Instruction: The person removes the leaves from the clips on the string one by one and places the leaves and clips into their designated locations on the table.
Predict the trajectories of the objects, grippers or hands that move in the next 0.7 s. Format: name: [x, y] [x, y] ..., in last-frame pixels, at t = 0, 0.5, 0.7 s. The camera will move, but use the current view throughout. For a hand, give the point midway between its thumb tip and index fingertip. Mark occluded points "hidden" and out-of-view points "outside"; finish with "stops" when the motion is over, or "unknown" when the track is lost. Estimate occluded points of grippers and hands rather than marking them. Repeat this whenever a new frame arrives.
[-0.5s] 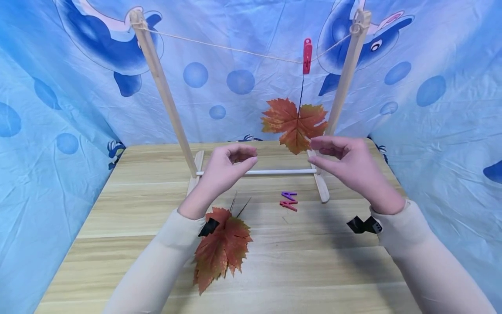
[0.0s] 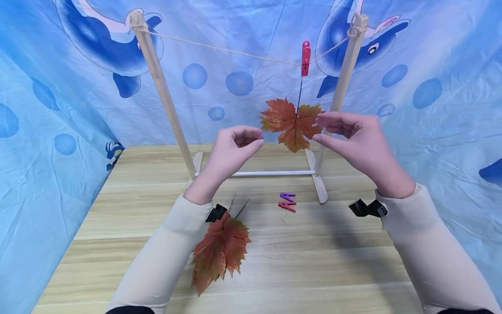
left hand: [259, 138] [273, 122] [278, 115]
right hand: [313, 128] [318, 96] [321, 81]

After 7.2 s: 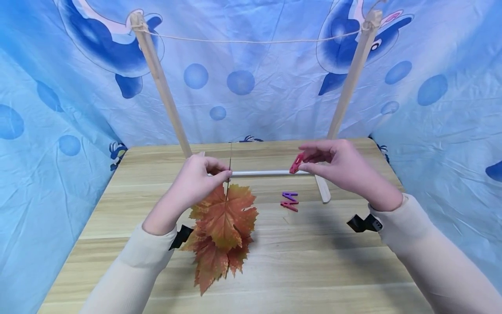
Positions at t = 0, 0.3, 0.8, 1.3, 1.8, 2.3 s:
orange maple leaf: [224, 216] [222, 222] [218, 229] [216, 236] [215, 242] [217, 245]
red clothespin: [297, 163] [295, 169] [290, 185] [289, 199] [287, 210] [289, 215]
left hand: [226, 175] [223, 181] [219, 188] [217, 195] [214, 202] [215, 207]
right hand: [295, 160] [294, 170] [291, 186] [291, 198] [290, 210] [292, 216]

